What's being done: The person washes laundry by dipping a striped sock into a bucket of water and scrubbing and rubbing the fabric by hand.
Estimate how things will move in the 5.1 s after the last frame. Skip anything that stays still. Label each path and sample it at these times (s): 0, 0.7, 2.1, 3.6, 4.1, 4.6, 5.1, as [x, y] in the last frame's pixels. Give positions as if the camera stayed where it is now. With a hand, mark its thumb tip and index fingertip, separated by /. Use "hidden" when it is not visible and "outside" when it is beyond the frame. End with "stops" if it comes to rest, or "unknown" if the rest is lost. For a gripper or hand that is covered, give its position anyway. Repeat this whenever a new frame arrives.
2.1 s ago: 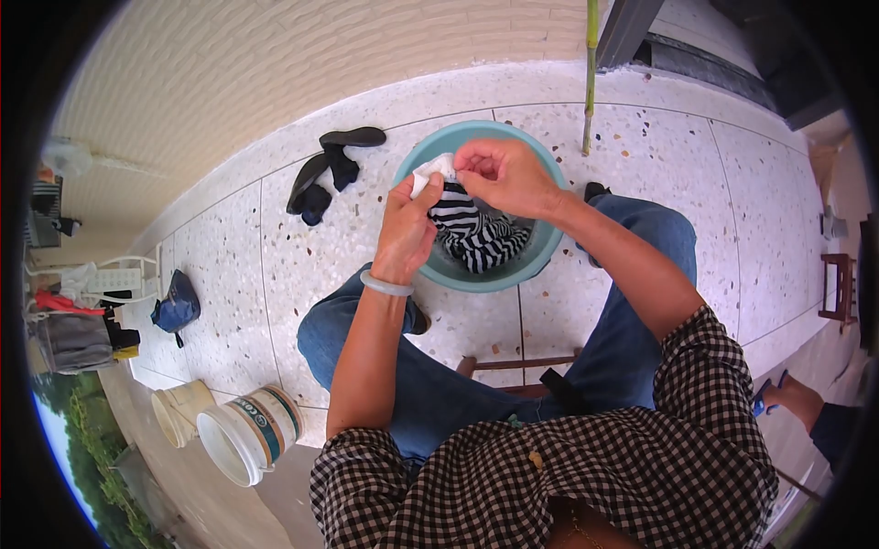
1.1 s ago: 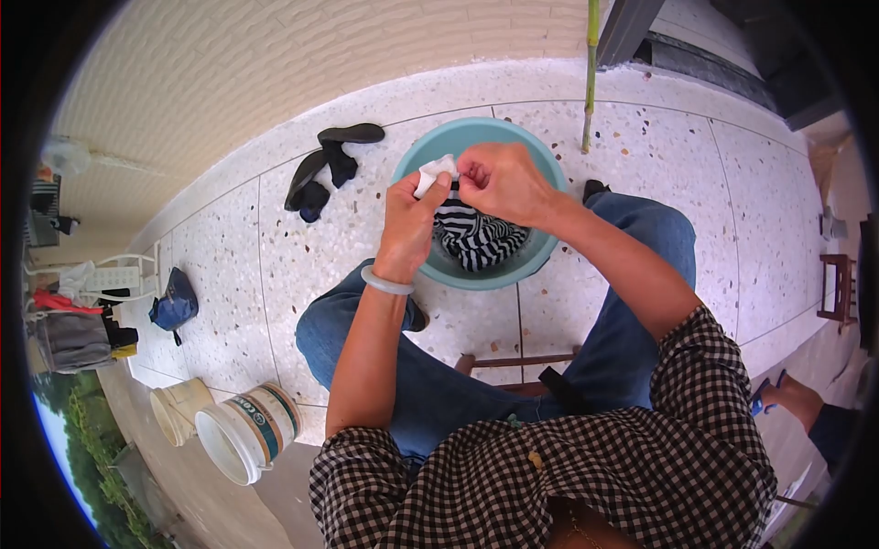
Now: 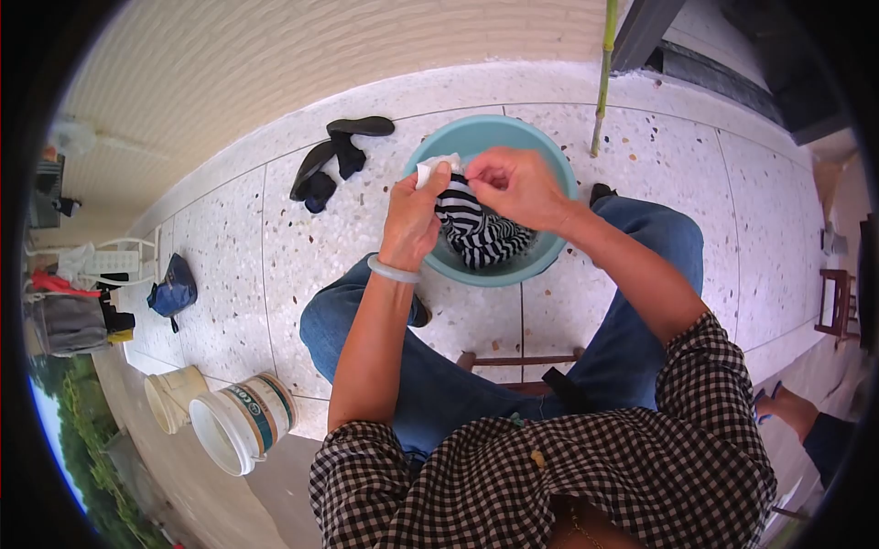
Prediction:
right hand: [476, 184]/[479, 180] [470, 185]/[472, 187] [485, 173]/[480, 171] [493, 161]/[497, 162] [481, 182]/[476, 185] [495, 165]/[493, 167] [472, 188]/[471, 191]

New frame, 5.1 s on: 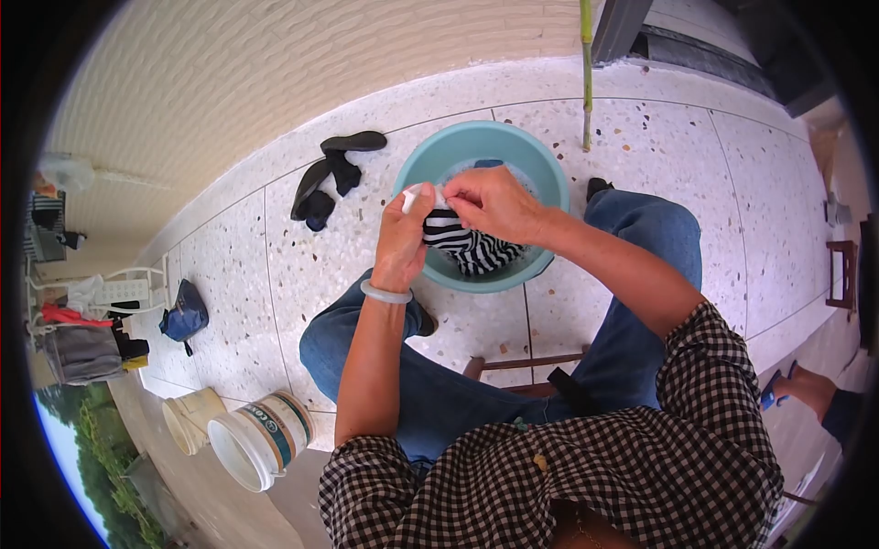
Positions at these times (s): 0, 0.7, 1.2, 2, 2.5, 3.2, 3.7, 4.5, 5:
black-and-white striped garment with white cuff: [460, 237] [457, 238] [461, 235] [463, 238] [452, 243] [461, 240] [456, 226] [458, 227] [470, 216]
left hand: [426, 186]/[436, 186] [434, 184]/[442, 187] [434, 180]/[443, 183] [442, 185]/[449, 190] [415, 191]/[427, 196] [451, 214]/[441, 216] [439, 210]/[433, 208] [443, 198]/[434, 188] [450, 198]/[451, 187]
right hand: [455, 199]/[454, 202] [457, 199]/[464, 208] [458, 192]/[459, 200] [464, 202]/[473, 201] [493, 155]/[495, 165] [472, 152]/[478, 160] [488, 208]/[481, 202] [455, 172]/[459, 184] [457, 158]/[448, 165]

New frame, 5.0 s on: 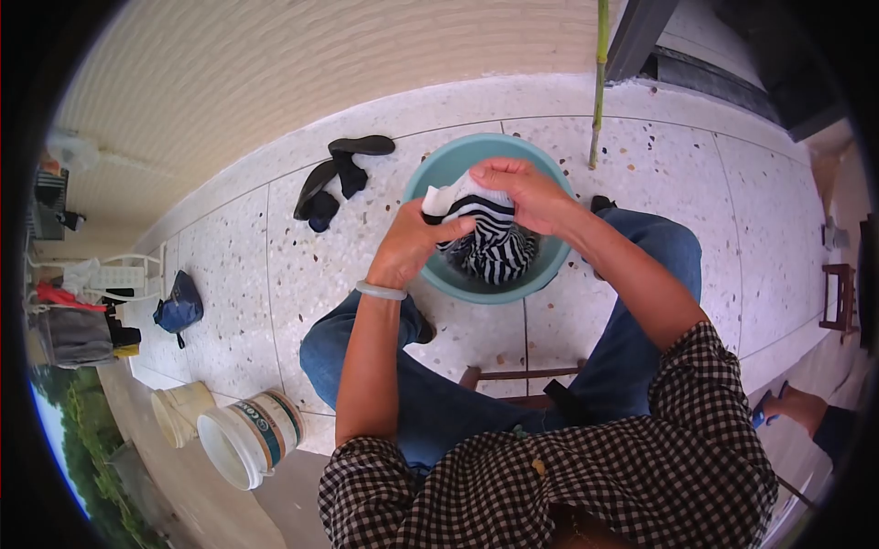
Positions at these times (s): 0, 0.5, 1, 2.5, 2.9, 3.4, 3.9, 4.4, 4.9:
black-and-white striped garment with white cuff: [485, 228] [471, 225] [464, 232] [471, 237] stops
left hand: [467, 209]/[468, 198] [440, 172]/[454, 170] [446, 176]/[463, 180] [461, 204]/[465, 193] [460, 208]/[464, 195] [459, 209]/[460, 194] stops
right hand: [476, 170]/[467, 177] [470, 176]/[458, 181] [480, 204]/[480, 205] [464, 188]/[457, 194] stops

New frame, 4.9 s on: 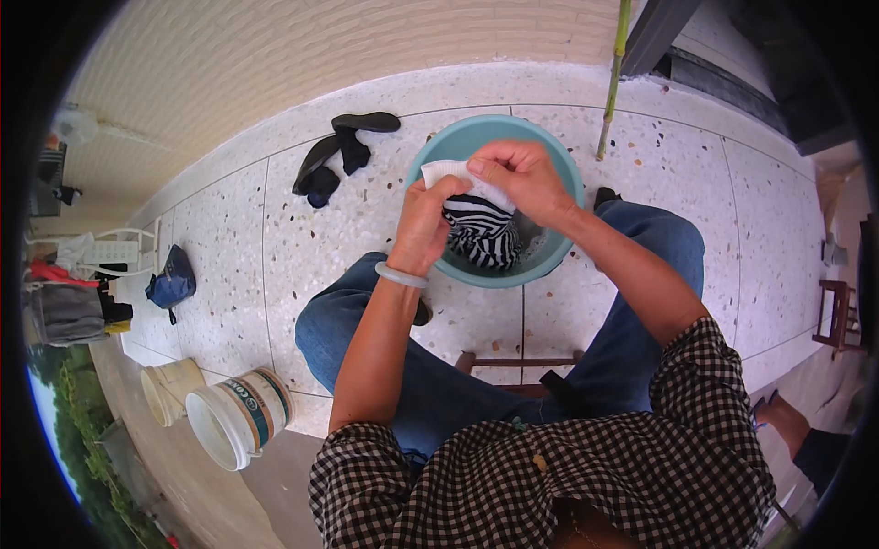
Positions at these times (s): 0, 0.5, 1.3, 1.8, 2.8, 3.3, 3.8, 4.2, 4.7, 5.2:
black-and-white striped garment with white cuff: [475, 218] [477, 219] [479, 220] [478, 218] [480, 218] [481, 219] [474, 221] [490, 216] [489, 209] [500, 211]
left hand: [466, 188]/[468, 171] [472, 189]/[475, 175] [474, 189]/[474, 174] [477, 191]/[477, 174] [479, 192]/[479, 174] [482, 196]/[482, 172] [455, 171]/[463, 174] [479, 175]/[472, 177] [456, 165]/[474, 167] [455, 130]/[473, 138]
right hand: [473, 166]/[470, 171] [473, 171]/[472, 176] [474, 166]/[473, 171] [471, 165]/[468, 169] [473, 162]/[470, 165] [473, 160]/[470, 163] [484, 202]/[479, 199] [496, 173]/[507, 172] [495, 155]/[487, 164] [499, 169]/[490, 175]

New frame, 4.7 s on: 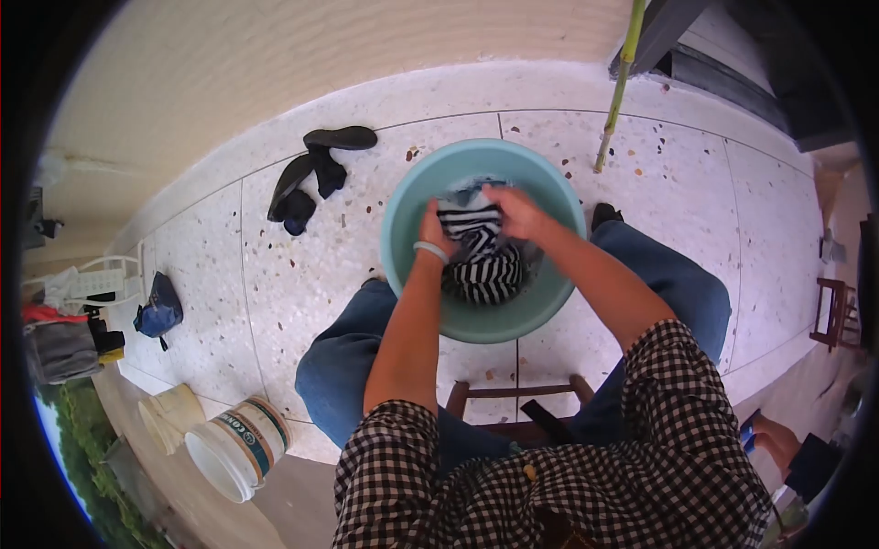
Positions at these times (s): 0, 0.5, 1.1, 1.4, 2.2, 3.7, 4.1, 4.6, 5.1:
black-and-white striped garment with white cuff: [478, 247] [490, 284] [504, 284] [499, 291] [494, 297] [491, 313] [494, 313] [493, 315] [497, 309]
left hand: [439, 196]/[459, 196] [430, 192]/[455, 196] [501, 265]/[508, 249] [489, 268]/[503, 260] [484, 287]/[498, 273] [497, 289]/[501, 278] [501, 292]/[506, 280] [500, 291]/[505, 278] [493, 287]/[499, 273]
right hand: [483, 185]/[475, 195] [489, 239]/[478, 238] [514, 189]/[489, 203] [509, 195]/[484, 202] [496, 202]/[476, 213] [467, 235]/[461, 236] [472, 230]/[460, 232] [464, 242]/[454, 240] [471, 233]/[460, 240]

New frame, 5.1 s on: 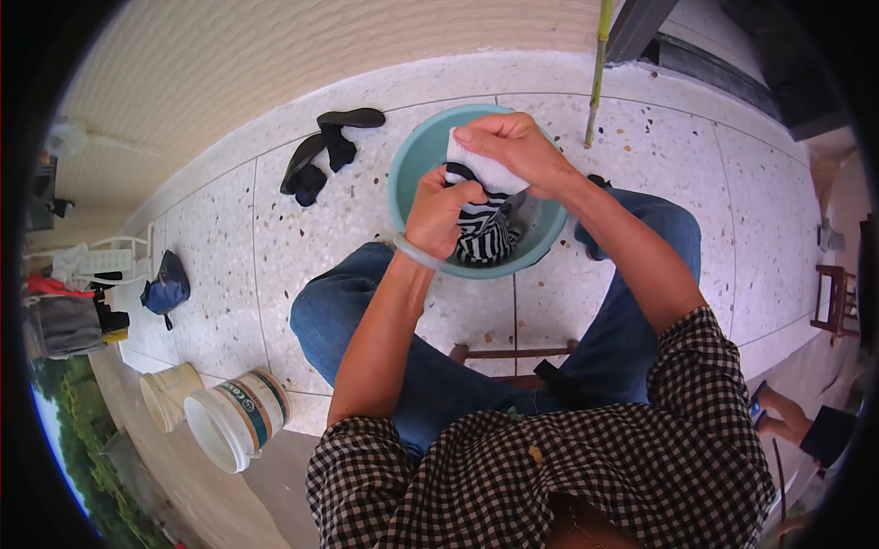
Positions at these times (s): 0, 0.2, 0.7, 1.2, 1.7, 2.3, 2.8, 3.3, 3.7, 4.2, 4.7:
black-and-white striped garment with white cuff: [485, 203] [482, 197] [483, 241] [486, 241] [465, 196] [472, 197] [479, 197] stops
left hand: [481, 188]/[486, 175] [467, 156]/[477, 154] [439, 157]/[464, 160] [467, 161]/[478, 165] [421, 138]/[456, 142] [414, 140]/[437, 154] [451, 146]/[471, 155] [477, 179]/[487, 172] [470, 187]/[479, 177] stops
right hand: [460, 134]/[453, 145] [469, 122]/[461, 134] [444, 177]/[463, 183] [445, 161]/[457, 169] [478, 114]/[459, 141] [473, 140]/[456, 154] [472, 134]/[455, 147] [471, 140]/[465, 153] [469, 134]/[463, 154] stops

